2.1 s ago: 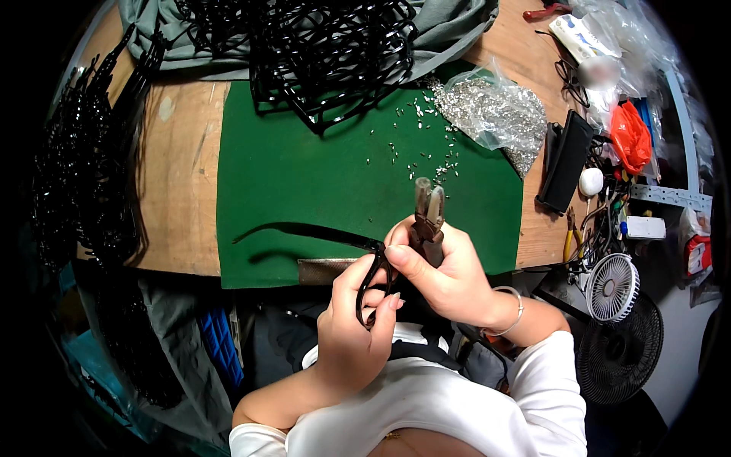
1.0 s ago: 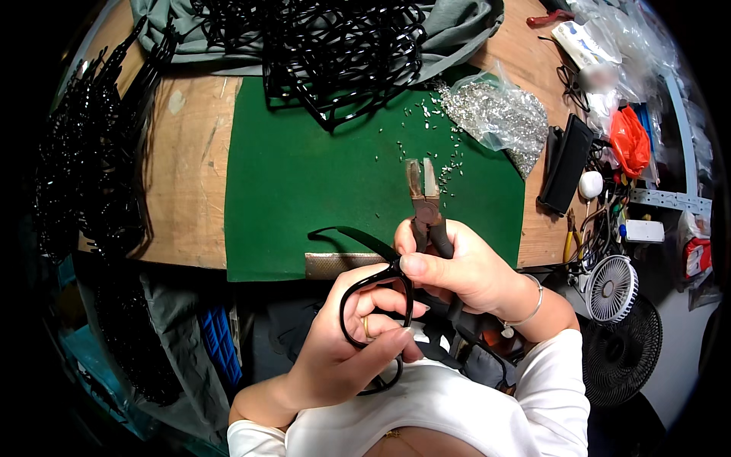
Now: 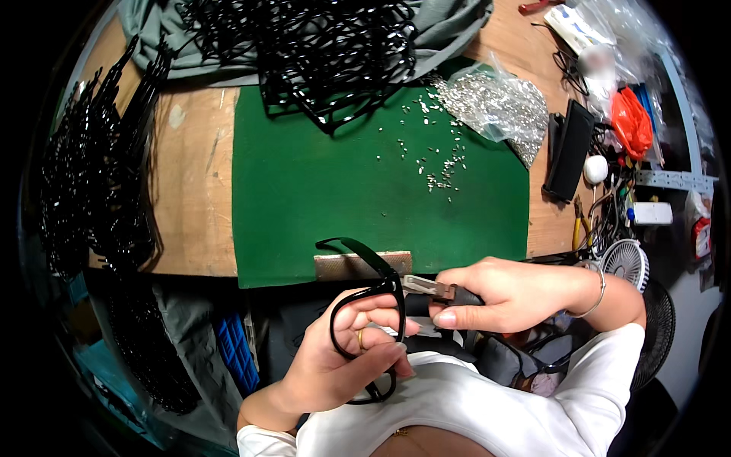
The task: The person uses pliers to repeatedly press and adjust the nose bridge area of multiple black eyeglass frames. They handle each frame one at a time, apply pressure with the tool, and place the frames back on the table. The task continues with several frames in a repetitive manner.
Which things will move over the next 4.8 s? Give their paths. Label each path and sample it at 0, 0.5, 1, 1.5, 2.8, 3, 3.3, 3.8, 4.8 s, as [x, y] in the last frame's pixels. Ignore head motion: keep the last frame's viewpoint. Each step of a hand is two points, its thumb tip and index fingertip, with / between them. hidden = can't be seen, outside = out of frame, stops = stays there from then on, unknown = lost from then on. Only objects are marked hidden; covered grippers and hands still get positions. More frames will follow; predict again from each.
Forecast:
flat-jaw pliers with dark handles: [445, 292] [437, 288] [435, 282] [423, 230] [385, 210] [384, 218] [380, 218] [445, 237] [441, 307]
black eyeglass frame: [379, 334] [377, 338] [377, 336] [256, 207] [223, 212] stops
black eyeglass frame: [337, 109] [337, 109] [337, 109] [337, 109] [305, 227] [292, 228] [300, 223] [325, 210] [349, 211]
left hand: [390, 351]/[389, 292] [391, 351]/[393, 292] [391, 346]/[393, 289] [271, 238]/[262, 206] [371, 320]/[262, 238] [381, 336]/[250, 240] [384, 311]/[274, 233] [402, 274]/[322, 225] [405, 320]/[326, 212]
right hand: [439, 320]/[444, 307] [438, 315]/[448, 298] [434, 311]/[445, 289] [422, 253]/[422, 236] [397, 218]/[398, 208] [398, 226]/[400, 214] [395, 229]/[398, 216] [409, 264]/[412, 258] [437, 336]/[443, 315]

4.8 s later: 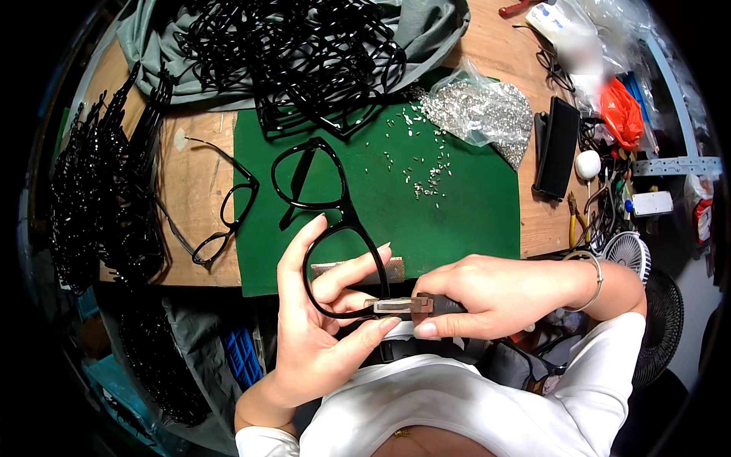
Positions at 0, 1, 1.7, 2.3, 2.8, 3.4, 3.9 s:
flat-jaw pliers with dark handles: [426, 305] [445, 202] [442, 222] [423, 218] [448, 286] [434, 283] [429, 230]
black eyeglass frame: [336, 219] [360, 254] [382, 283] [391, 306] [379, 328] [382, 332] [305, 247]
left hand: [389, 317]/[315, 220] [388, 318]/[349, 259] [398, 300]/[378, 254] [409, 319]/[393, 261] [392, 346]/[390, 289] [395, 344]/[394, 288] [326, 270]/[321, 233]
right hand: [421, 331]/[432, 315] [448, 218]/[449, 204] [413, 237]/[419, 232] [404, 244]/[403, 254] [437, 310]/[442, 300] [428, 312]/[445, 292] [418, 252]/[423, 240]

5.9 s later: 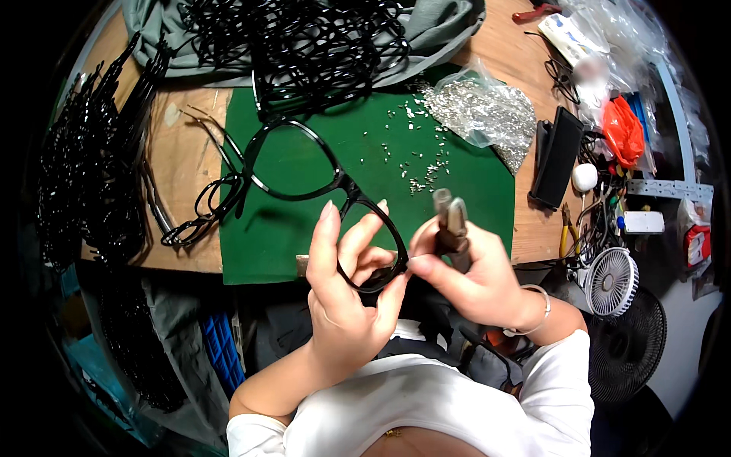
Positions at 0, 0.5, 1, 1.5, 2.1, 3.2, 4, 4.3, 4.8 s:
flat-jaw pliers with dark handles: [451, 238] [427, 233] [424, 244] [429, 252] [441, 157] [415, 189] [428, 222] [446, 250] [413, 301]
black eyeglass frame: [337, 193] [362, 194] [354, 200] [359, 201] [338, 126] [339, 197] [355, 188] [332, 194] [339, 201]
left hand: [398, 278]/[328, 206] [410, 292]/[341, 195] [402, 303]/[329, 202] [403, 307]/[334, 205] [401, 226]/[337, 131] [389, 278]/[328, 200] [403, 282]/[339, 194] [389, 306]/[313, 201] [392, 313]/[313, 204]
right hand: [414, 263]/[418, 253] [411, 272]/[409, 279] [398, 283]/[403, 286] [401, 284]/[406, 285] [418, 164]/[410, 171] [424, 204]/[428, 190] [404, 261]/[402, 269] [423, 291]/[418, 285] [406, 324]/[429, 307]

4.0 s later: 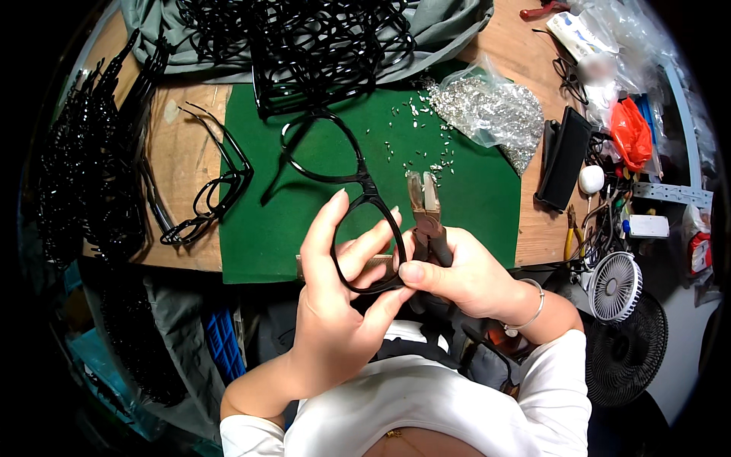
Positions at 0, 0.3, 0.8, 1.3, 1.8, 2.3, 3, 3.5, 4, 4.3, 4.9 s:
flat-jaw pliers with dark handles: [429, 227] [448, 256] [413, 307] [422, 231] [434, 194] [419, 203] [422, 210] [415, 217] [416, 224] [417, 225] [418, 298]
black eyeglass frame: [355, 190] [315, 198] [349, 208] [355, 200] [356, 260] [364, 276] [373, 291] [369, 318] [355, 326] [349, 337] [354, 342]
left hand: [403, 288]/[337, 198] [387, 313]/[310, 205] [390, 320]/[310, 208] [387, 302]/[327, 199] [375, 340]/[340, 245] [378, 300]/[376, 268] [393, 311]/[379, 255] [386, 334]/[382, 266] [379, 342]/[374, 273] [369, 355]/[367, 280] [367, 359]/[374, 300]
right hand: [404, 268]/[401, 274] [423, 299]/[418, 291] [405, 331]/[429, 313] [423, 247]/[425, 207] [439, 207]/[441, 198] [428, 216]/[433, 206] [392, 245]/[395, 254] [392, 260]/[398, 261] [380, 263]/[388, 273] [392, 266]/[399, 281] [416, 327]/[429, 310]

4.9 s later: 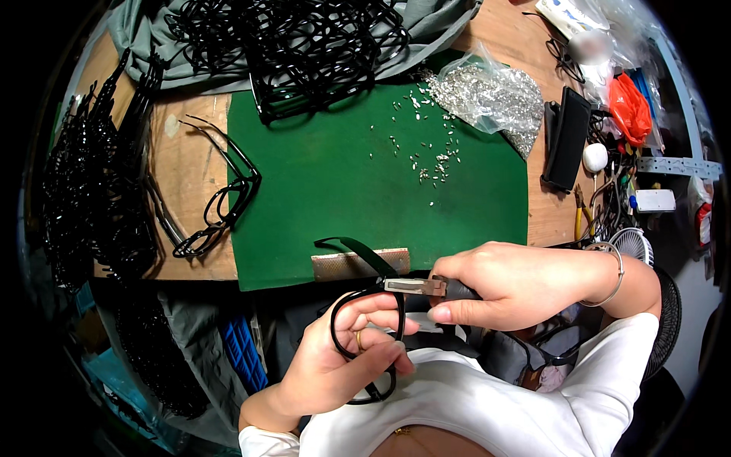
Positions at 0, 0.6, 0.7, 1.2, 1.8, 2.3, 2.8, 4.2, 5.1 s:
flat-jaw pliers with dark handles: [436, 288] [444, 261] [434, 240] [431, 230] [441, 244] [449, 189] [432, 189] [453, 231] [435, 302]
black eyeglass frame: [378, 336] [375, 335] [377, 333] [282, 212] hidden hidden [242, 223] stops
black eyeglass frame: [289, 97] [289, 97] [289, 97] [289, 97] [284, 93] [371, 186] [361, 220] [368, 192] [338, 208]
left hand: [390, 352]/[393, 293] [390, 348]/[389, 282] [392, 348]/[391, 278] [295, 229]/[284, 193] [286, 100]/[270, 95] [382, 314]/[302, 214] [416, 321]/[327, 220] [426, 290]/[343, 198] [396, 316]/[313, 214]
right hand: [437, 317]/[447, 299] [440, 294]/[448, 280] [431, 266]/[436, 249] [422, 248]/[422, 231] [436, 258]/[438, 243] [455, 209]/[456, 199] [437, 206]/[443, 197] [427, 272]/[423, 269] [432, 332]/[431, 314]

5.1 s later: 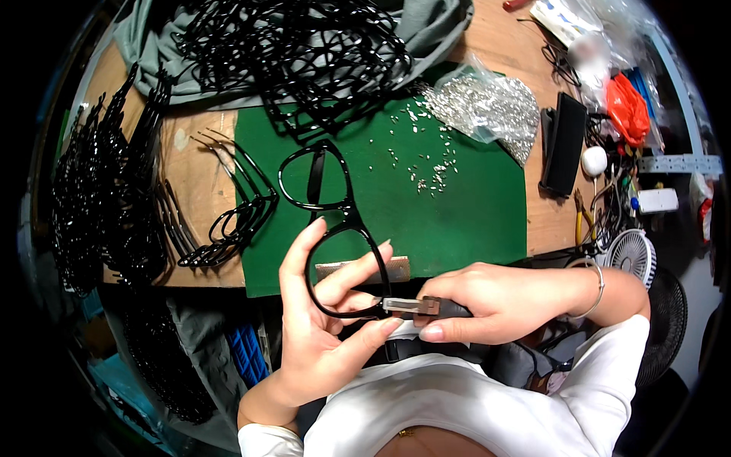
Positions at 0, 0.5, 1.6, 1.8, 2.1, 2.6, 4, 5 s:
flat-jaw pliers with dark handles: [432, 306] [424, 301] [425, 186] [445, 199] [438, 227] [427, 216] [446, 286] [429, 231]
black eyeglass frame: [339, 218] [355, 219] [361, 300] [382, 297] [394, 295] [399, 321] [390, 338] [261, 220]
left hand: [393, 319]/[316, 224] [398, 310]/[328, 224] [371, 305]/[380, 302] [394, 308]/[389, 275] [411, 307]/[387, 255] [412, 330]/[398, 265] [401, 348]/[406, 293] [258, 214]/[235, 182]
right hand: [427, 335]/[429, 319] [424, 322]/[446, 302] [431, 201]/[439, 189] [425, 217]/[434, 210] [404, 249]/[408, 251] [403, 259]/[417, 261] [438, 314]/[460, 298] [423, 251]/[429, 236]

